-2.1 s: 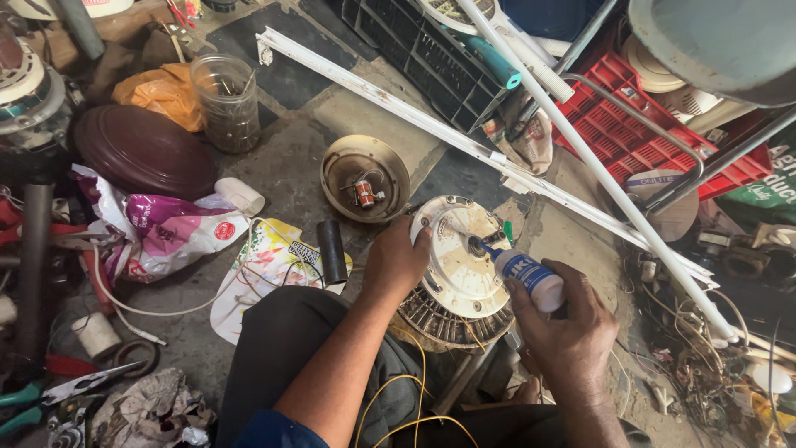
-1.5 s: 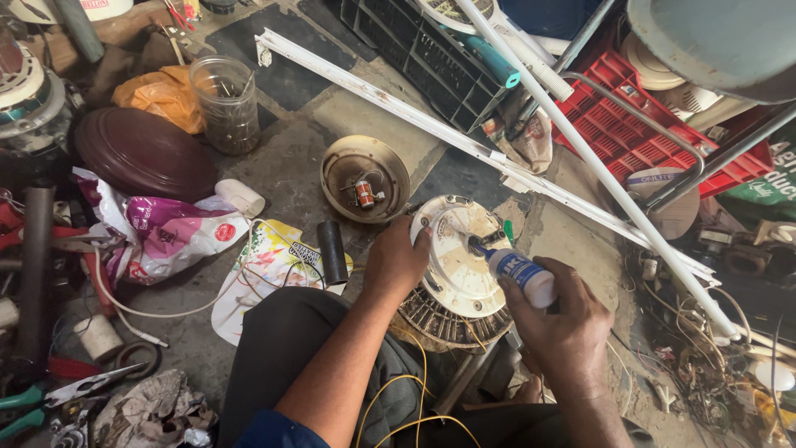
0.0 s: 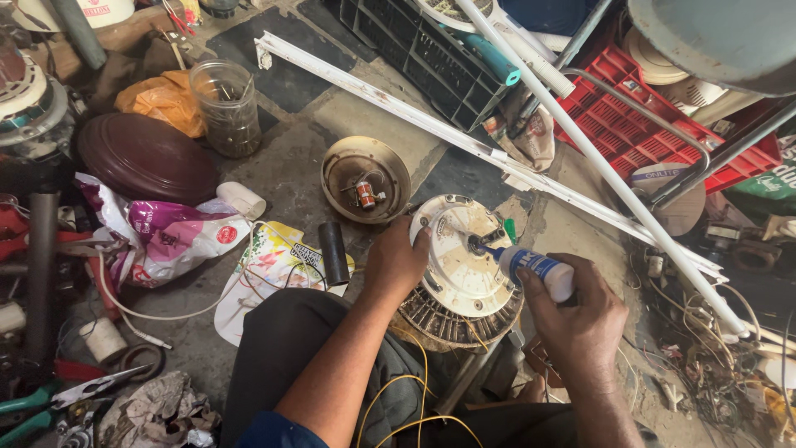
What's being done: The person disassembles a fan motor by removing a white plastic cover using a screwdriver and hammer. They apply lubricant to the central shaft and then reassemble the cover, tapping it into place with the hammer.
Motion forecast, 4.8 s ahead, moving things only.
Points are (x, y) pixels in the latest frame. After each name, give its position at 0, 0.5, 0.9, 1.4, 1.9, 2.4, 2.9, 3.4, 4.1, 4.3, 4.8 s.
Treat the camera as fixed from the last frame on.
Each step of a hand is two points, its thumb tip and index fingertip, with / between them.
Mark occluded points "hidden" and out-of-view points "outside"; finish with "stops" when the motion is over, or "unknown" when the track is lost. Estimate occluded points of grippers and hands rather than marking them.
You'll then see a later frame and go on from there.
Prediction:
white and blue lubricant bottle: (535, 270) (524, 264) (564, 280) (541, 307) (524, 278) (521, 284) (553, 294) (573, 320) (556, 311) (534, 310) (512, 294)
left hand: (427, 229)/(416, 226) (427, 229)/(416, 225) (425, 218)/(407, 206) (422, 226)/(401, 210) (410, 223)/(395, 209) (412, 222)/(393, 206) (412, 223)/(394, 207) (415, 223)/(400, 210) (413, 224)/(402, 215) (417, 225)/(408, 215) (425, 229)/(415, 223)
right hand: (523, 274)/(551, 261) (516, 271)/(542, 256) (585, 286)/(574, 294) (576, 322)/(552, 317) (539, 277)/(532, 296) (532, 284)/(533, 297) (579, 304)/(562, 304) (582, 335)/(567, 327) (572, 326)/(563, 318) (546, 325)/(544, 305) (505, 302)/(526, 286)

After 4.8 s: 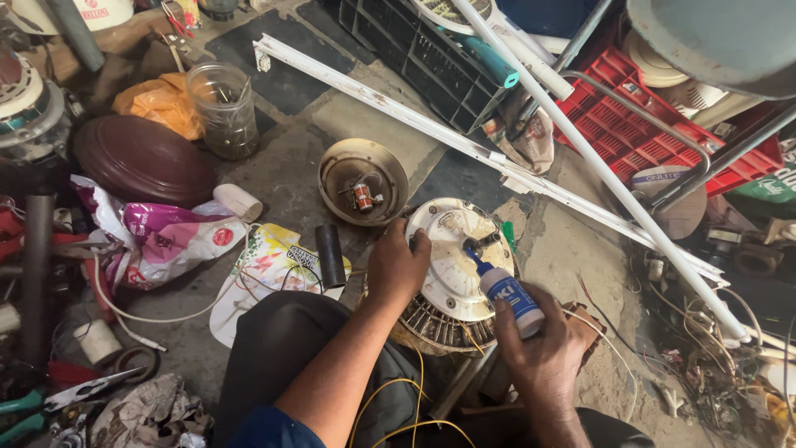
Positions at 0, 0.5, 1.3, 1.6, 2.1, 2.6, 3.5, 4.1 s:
white and blue lubricant bottle: (509, 297) (512, 298) (516, 299) (525, 299) (532, 292) (701, 441) hidden hidden
left hand: (422, 231)/(413, 225) (423, 232)/(412, 225) (422, 232)/(412, 226) (421, 232)/(411, 226) (421, 226)/(412, 221) (410, 232)/(400, 220) (394, 225)/(379, 204) (440, 312)/(398, 261)
right hand: (502, 305)/(523, 289) (505, 306)/(526, 291) (513, 305)/(531, 289) (521, 303)/(539, 291) (540, 303)/(544, 293) (709, 423)/(716, 411) unknown

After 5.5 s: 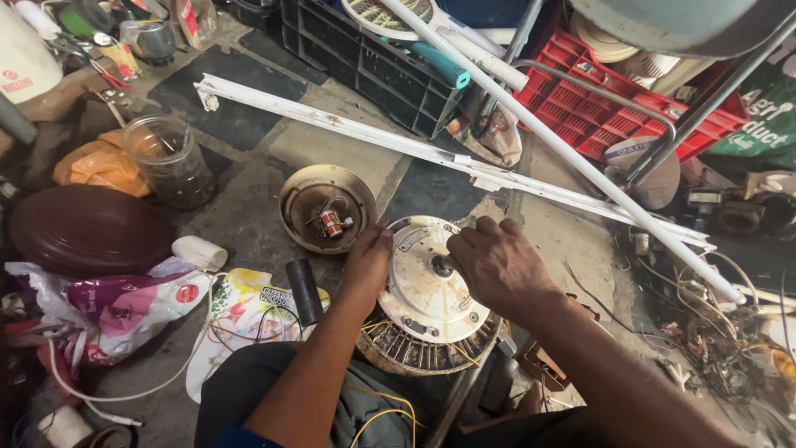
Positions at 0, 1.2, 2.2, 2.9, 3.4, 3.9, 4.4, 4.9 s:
white fan motor cover with shaft and rotor: (432, 279) (432, 279) (428, 279) (435, 261) (386, 252) (395, 253) (391, 252) (389, 251)
metal-handled hammer: (470, 373) (470, 373) (470, 373) (486, 379) (530, 362) (509, 338) (513, 340) (532, 340)
left hand: (388, 234)/(393, 224) (403, 251)/(374, 225) (384, 241)/(386, 236) (426, 251)/(426, 218) (374, 232)/(369, 199) (391, 245)/(379, 201) (376, 238)/(369, 201) (371, 236)/(367, 202)
right hand: (450, 261)/(460, 255) (450, 260)/(460, 248) (494, 345)/(497, 343) (472, 350)/(463, 355) (509, 348)/(505, 360) (468, 339)/(474, 344) (477, 343)/(479, 328) (486, 344)/(489, 332)

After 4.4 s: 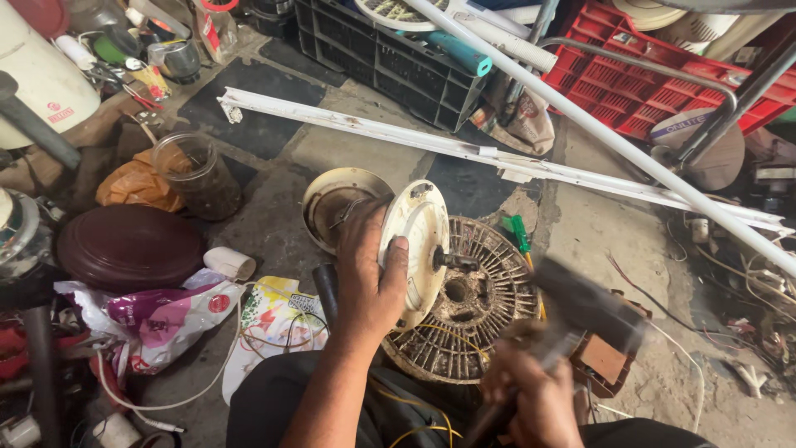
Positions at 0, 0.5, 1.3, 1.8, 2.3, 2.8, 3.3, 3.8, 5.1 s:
white fan motor cover with shaft and rotor: (415, 255) (413, 254) (401, 252) (395, 247) (391, 247) (389, 245) (388, 243) (382, 240) (384, 233)
metal-handled hammer: (550, 351) (571, 350) (618, 347) (607, 324) (598, 318) (604, 309) (555, 298) (548, 295) (664, 287)
left hand: (399, 241)/(389, 202) (394, 239)/(387, 204) (381, 235)/(376, 202) (378, 234)/(369, 202) (373, 238)/(362, 204) (367, 235)/(351, 200) stops
right hand: (513, 347)/(515, 331) (523, 348)/(526, 335) (557, 333)/(561, 326) (550, 316)/(557, 323) (551, 314)/(552, 299) (554, 309)/(555, 292) (518, 308)/(514, 295) (514, 306)/(514, 293) (589, 269)/(596, 264)

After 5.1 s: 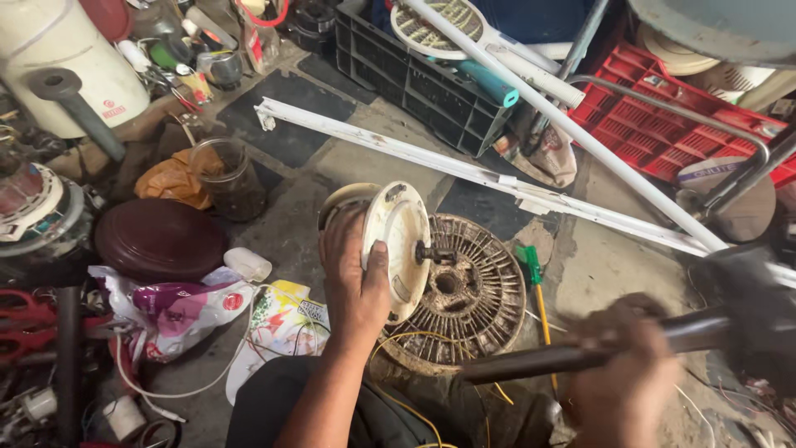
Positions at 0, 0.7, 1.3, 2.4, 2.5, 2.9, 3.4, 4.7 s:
white fan motor cover with shaft and rotor: (397, 253) (378, 247) (378, 242) (368, 238) (391, 238) (443, 253) (446, 266) (449, 262)
metal-handled hammer: (672, 339) (498, 313) (516, 306) (499, 297) (522, 296) (523, 292) (522, 254) hidden
left hand: (379, 250)/(366, 215) (365, 246)/(352, 211) (365, 237)/(350, 202) (363, 243)/(344, 206) (386, 250)/(370, 209) (446, 290)/(433, 240) (430, 257)/(400, 225) (454, 276)/(395, 227)
right hand: (598, 310)/(605, 306) (495, 316)/(489, 312) (498, 330)/(501, 326) (478, 309)/(483, 306) (497, 307)/(502, 303) (513, 298)/(531, 272) (494, 246)/(507, 210) (499, 241)/(511, 212)

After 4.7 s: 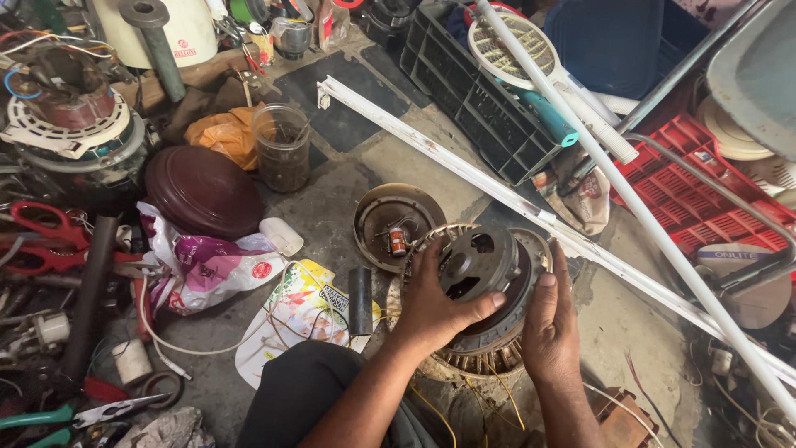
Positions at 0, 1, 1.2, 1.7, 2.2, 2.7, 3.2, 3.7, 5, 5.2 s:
white fan motor cover with shaft and rotor: (489, 284) (496, 277) (501, 278) (493, 259) (441, 251) (475, 282) (526, 287) (489, 281) (487, 273) (475, 263)
metal-handled hammer: hidden hidden hidden hidden (540, 338) (525, 355) (528, 396) (551, 419) outside (545, 375)
left hand: (497, 299)/(438, 236) (493, 308)/(497, 244) (471, 316)/(478, 256) (492, 294)/(486, 228) (437, 239)/(438, 205) (473, 266)/(477, 235) (532, 279)/(536, 251) (492, 257)/(496, 214) (486, 259)/(487, 217) (478, 247)/(475, 205)
right hand: (548, 275)/(558, 249) (545, 257)/(557, 236) (557, 257)/(566, 239) (522, 232)/(541, 226) (535, 346)/(557, 337) (509, 351)/(516, 349) (512, 401)/(531, 388) (528, 406)/(532, 404) (637, 418)/(637, 431) (524, 391)/(527, 396)

